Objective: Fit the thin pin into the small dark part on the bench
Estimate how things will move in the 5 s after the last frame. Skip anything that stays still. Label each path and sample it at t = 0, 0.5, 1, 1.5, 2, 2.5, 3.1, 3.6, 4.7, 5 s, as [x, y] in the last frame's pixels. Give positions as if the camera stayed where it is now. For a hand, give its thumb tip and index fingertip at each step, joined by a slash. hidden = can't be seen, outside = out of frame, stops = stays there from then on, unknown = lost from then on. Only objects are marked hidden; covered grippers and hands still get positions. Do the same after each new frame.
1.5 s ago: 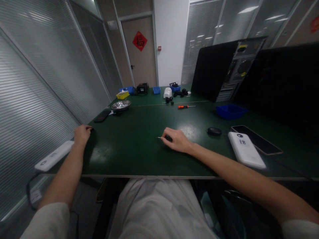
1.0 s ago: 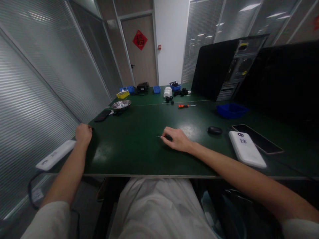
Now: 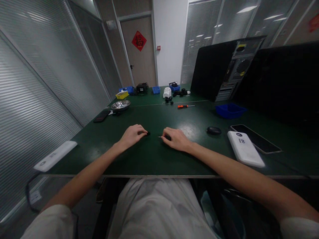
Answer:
small dark part: [148, 133] [157, 138] [158, 139] [158, 139] [159, 140] [158, 139] [158, 138] [160, 138] [92, 129] [92, 129]
left hand: [145, 134]/[147, 133] [155, 139]/[157, 135] [157, 141]/[159, 138] [156, 139]/[158, 137] [159, 142]/[160, 141] [159, 142]/[161, 141] [158, 138]/[159, 139] [159, 141]/[160, 140] [92, 129]/[93, 127] [91, 129]/[91, 128]

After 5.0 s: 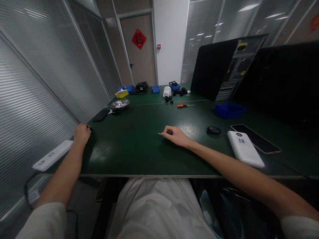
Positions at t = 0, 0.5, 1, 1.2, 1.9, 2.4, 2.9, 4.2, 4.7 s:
thin metal pin: [160, 133] [158, 135] [160, 130] [160, 130] [162, 136] [161, 138] [160, 138] stops
small dark part: [91, 129] [95, 128] [98, 128] [100, 127] [158, 140] [158, 140] [158, 139] [155, 138] [155, 138]
left hand: [90, 129]/[90, 128] [90, 129]/[88, 129] [89, 129]/[88, 130] [100, 127]/[99, 127] [157, 141]/[157, 139] [156, 140]/[157, 138] [156, 140]/[158, 138] [155, 135]/[157, 136] [154, 139]/[157, 138]
right hand: [162, 134]/[165, 137] [160, 135]/[163, 137] [161, 130]/[164, 134] [161, 131]/[163, 134] [164, 136]/[169, 140] [164, 140]/[165, 140] stops

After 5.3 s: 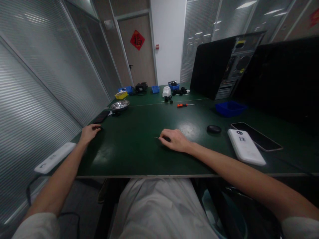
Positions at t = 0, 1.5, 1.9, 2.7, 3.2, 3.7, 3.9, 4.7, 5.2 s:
small dark part: [101, 128] [92, 131] [92, 130] [157, 138] [157, 139] [157, 139] [157, 139] [158, 140] [154, 140]
left hand: [101, 129]/[100, 126] [92, 131]/[92, 130] [92, 131]/[90, 130] [156, 140]/[157, 136] [156, 140]/[157, 137] [155, 140]/[157, 138] [155, 139]/[156, 137] [156, 140]/[157, 138] [153, 136]/[155, 135]
right hand: [161, 139]/[162, 140] [161, 140]/[162, 141] [160, 141]/[162, 140] [161, 139]/[158, 135] [162, 141]/[163, 140] stops

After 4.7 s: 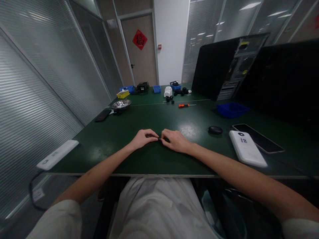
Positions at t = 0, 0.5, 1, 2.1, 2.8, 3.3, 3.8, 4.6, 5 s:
small dark part: [159, 139] [156, 140] [156, 137] [91, 128] hidden hidden [94, 127] [153, 137] [154, 138]
left hand: [158, 139]/[158, 138] [154, 136]/[157, 134] [156, 138]/[157, 136] [92, 129]/[91, 127] [92, 129]/[90, 128] [92, 128]/[90, 130] [95, 126]/[94, 127] [145, 136]/[154, 133] [150, 139]/[156, 135]

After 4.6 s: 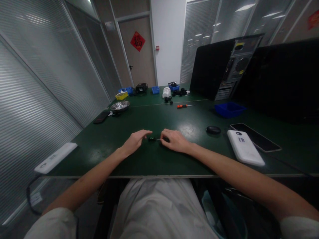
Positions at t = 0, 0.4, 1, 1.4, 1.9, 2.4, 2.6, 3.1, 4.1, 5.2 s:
small dark part: [152, 138] [152, 140] [155, 141] [155, 141] [157, 142] [154, 140] [155, 140] [155, 139] [90, 132] [91, 132]
left hand: [143, 137]/[152, 134] [149, 140]/[155, 137] [153, 142]/[156, 140] [154, 142]/[156, 140] [155, 141]/[157, 140] [153, 138]/[156, 137] [153, 139]/[157, 139] [154, 140]/[155, 139] [91, 132]/[89, 130] [91, 132]/[91, 132]

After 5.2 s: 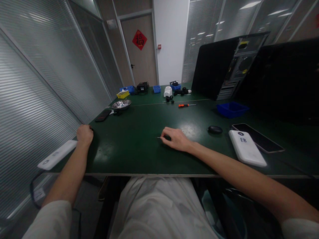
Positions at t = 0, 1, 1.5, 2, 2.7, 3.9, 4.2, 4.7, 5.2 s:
small dark part: [93, 129] [92, 130] [141, 130] [158, 139] [158, 140] [158, 141] [157, 140] [156, 139] [159, 140]
left hand: [92, 129]/[93, 129] [90, 130]/[88, 130] [138, 131]/[141, 130] [155, 141]/[156, 138] [156, 141]/[158, 139] [157, 141]/[159, 140] [158, 141]/[160, 140] [157, 137]/[158, 137] [157, 142]/[160, 138]

